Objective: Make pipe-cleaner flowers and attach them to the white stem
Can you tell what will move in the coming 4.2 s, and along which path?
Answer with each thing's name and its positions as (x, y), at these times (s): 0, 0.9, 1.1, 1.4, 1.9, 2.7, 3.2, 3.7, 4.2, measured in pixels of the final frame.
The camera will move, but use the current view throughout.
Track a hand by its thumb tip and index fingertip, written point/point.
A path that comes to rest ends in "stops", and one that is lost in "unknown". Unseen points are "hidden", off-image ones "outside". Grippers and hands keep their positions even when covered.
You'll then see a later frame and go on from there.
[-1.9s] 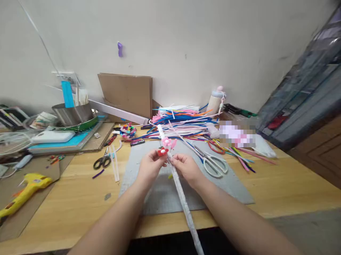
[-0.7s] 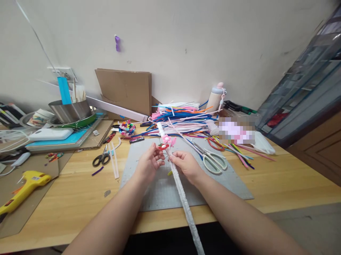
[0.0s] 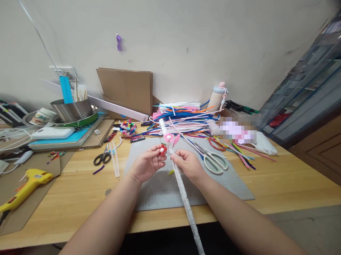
left hand: (161, 150)/(164, 147) (161, 149)/(164, 148) (163, 150)/(165, 153) (161, 150)/(164, 147) (164, 150)/(163, 148) (163, 153)/(165, 151) (165, 153)/(161, 152) (164, 152)/(166, 152) (167, 155)/(167, 154)

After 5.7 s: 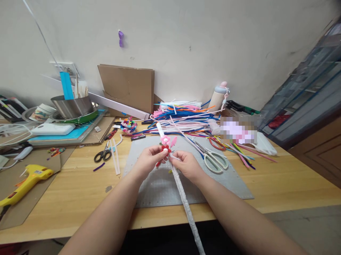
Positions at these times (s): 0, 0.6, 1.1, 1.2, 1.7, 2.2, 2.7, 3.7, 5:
white wrapped stem with pink flower: (180, 187) (180, 187) (180, 187) (181, 187) (181, 187) (182, 180) (161, 184) (153, 180) (153, 188)
red pipe-cleaner flower: (166, 150) (164, 150) (164, 148) (164, 149) (164, 148) (173, 138) (174, 138) (165, 149) (167, 158)
left hand: (169, 151)/(169, 155) (168, 150)/(166, 153) (165, 149)/(166, 151) (166, 151)/(166, 153) (168, 150)/(167, 149) (179, 156)/(175, 155) (178, 153)/(180, 151) (167, 158)/(168, 159) (170, 165)/(170, 168)
right hand: (169, 158)/(173, 163) (169, 158)/(173, 163) (169, 158)/(173, 163) (169, 158)/(173, 163) (170, 157)/(174, 161) (178, 148)/(180, 153) (173, 151)/(170, 155) (170, 164)/(169, 165) (167, 152)/(167, 158)

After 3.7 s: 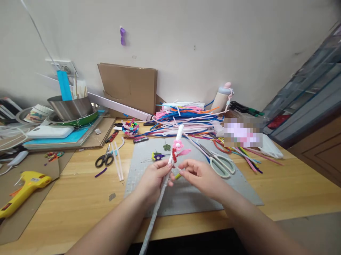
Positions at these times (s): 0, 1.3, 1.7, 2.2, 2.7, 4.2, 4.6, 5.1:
white wrapped stem with pink flower: (163, 190) (163, 198) (162, 199) (162, 200) (162, 200) (159, 202) stops
red pipe-cleaner flower: (174, 155) (176, 165) (177, 164) (176, 164) (175, 163) (175, 163) (172, 162) (170, 161)
left hand: (177, 165)/(177, 166) (180, 173)/(180, 175) (180, 173)/(180, 177) (177, 170)/(182, 171) (179, 172)/(182, 175) (178, 172)/(180, 175) (177, 171)/(179, 175) (175, 170)/(177, 173)
right hand: (180, 171)/(178, 172) (176, 159)/(176, 164) (179, 163)/(177, 161) (176, 164)/(177, 166) (175, 162)/(177, 165) (174, 162)/(176, 165) (174, 159)/(175, 163) (171, 159)/(173, 161)

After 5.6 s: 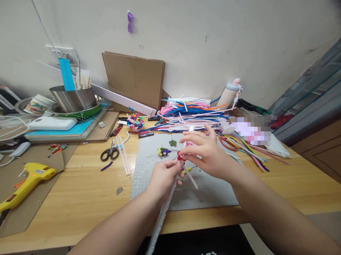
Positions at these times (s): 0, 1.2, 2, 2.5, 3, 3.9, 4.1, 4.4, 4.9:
white wrapped stem with pink flower: (170, 194) (169, 186) (182, 209) (188, 240) (200, 253) (210, 233) (212, 231) (211, 235) (200, 241)
red pipe-cleaner flower: (181, 156) (175, 148) (187, 156) (210, 169) (215, 171) (225, 183) (226, 183) (226, 185) (211, 175)
left hand: (187, 164)/(187, 166) (181, 157)/(181, 158) (196, 168)/(190, 177) (220, 184)/(209, 186) (221, 187)/(219, 210) (232, 196)/(220, 203) (228, 196)/(223, 201) (232, 199)/(224, 202) (219, 192)/(214, 201)
right hand: (186, 154)/(182, 157) (185, 163)/(181, 161) (205, 180)/(203, 186) (235, 214)/(224, 214) (240, 227)/(229, 228) (233, 185)/(227, 186) (232, 184)/(227, 184) (234, 185)/(227, 186) (300, 204)/(292, 221)

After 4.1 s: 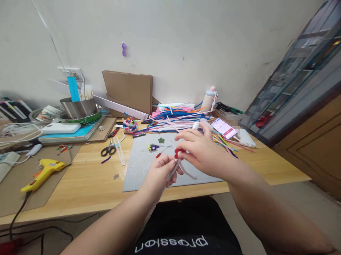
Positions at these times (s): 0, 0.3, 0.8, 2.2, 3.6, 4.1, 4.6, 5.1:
white wrapped stem with pink flower: (169, 178) (168, 181) (160, 182) (158, 178) (172, 185) (156, 175) (150, 185) (155, 181)
red pipe-cleaner flower: (179, 153) (179, 154) (170, 149) (170, 153) (183, 173) (170, 147) (163, 147) (168, 150)
left hand: (179, 159)/(179, 164) (181, 160)/(180, 166) (173, 156)/(172, 163) (172, 163)/(169, 174) (179, 183)/(178, 188) (170, 156)/(169, 160) (166, 158)/(165, 160) (170, 159)/(168, 162)
right hand: (181, 152)/(180, 154) (181, 152)/(180, 155) (199, 150)/(202, 163) unknown

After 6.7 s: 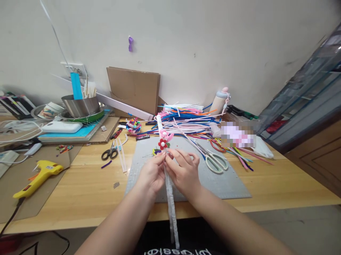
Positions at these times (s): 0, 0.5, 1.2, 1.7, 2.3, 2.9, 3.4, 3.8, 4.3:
white wrapped stem with pink flower: (168, 182) (169, 185) (142, 180) (137, 170) (143, 173) (150, 173) (154, 177) (155, 177) (157, 178)
red pipe-cleaner flower: (163, 144) (163, 147) (143, 145) (140, 145) (149, 147) (150, 145) (156, 146) (157, 145) (159, 147)
white pipe cleaner: (183, 132) (183, 132) (183, 132) (174, 123) (176, 104) (202, 126) (170, 151) (169, 151) (173, 153)
left hand: (166, 154)/(165, 152) (168, 158)/(170, 156) (147, 161)/(148, 158) (143, 158)/(143, 158) (152, 160)/(153, 160) (155, 163)/(157, 155) (158, 163)/(158, 158) (159, 164)/(159, 160) (161, 165)/(164, 161)
right hand: (167, 165)/(163, 158) (175, 167)/(167, 162) (181, 137)/(178, 135) (167, 127)/(166, 127) (175, 88)/(172, 89) (173, 156)/(169, 158) (168, 160)/(165, 162) (166, 161)/(163, 161) (169, 161)/(165, 161)

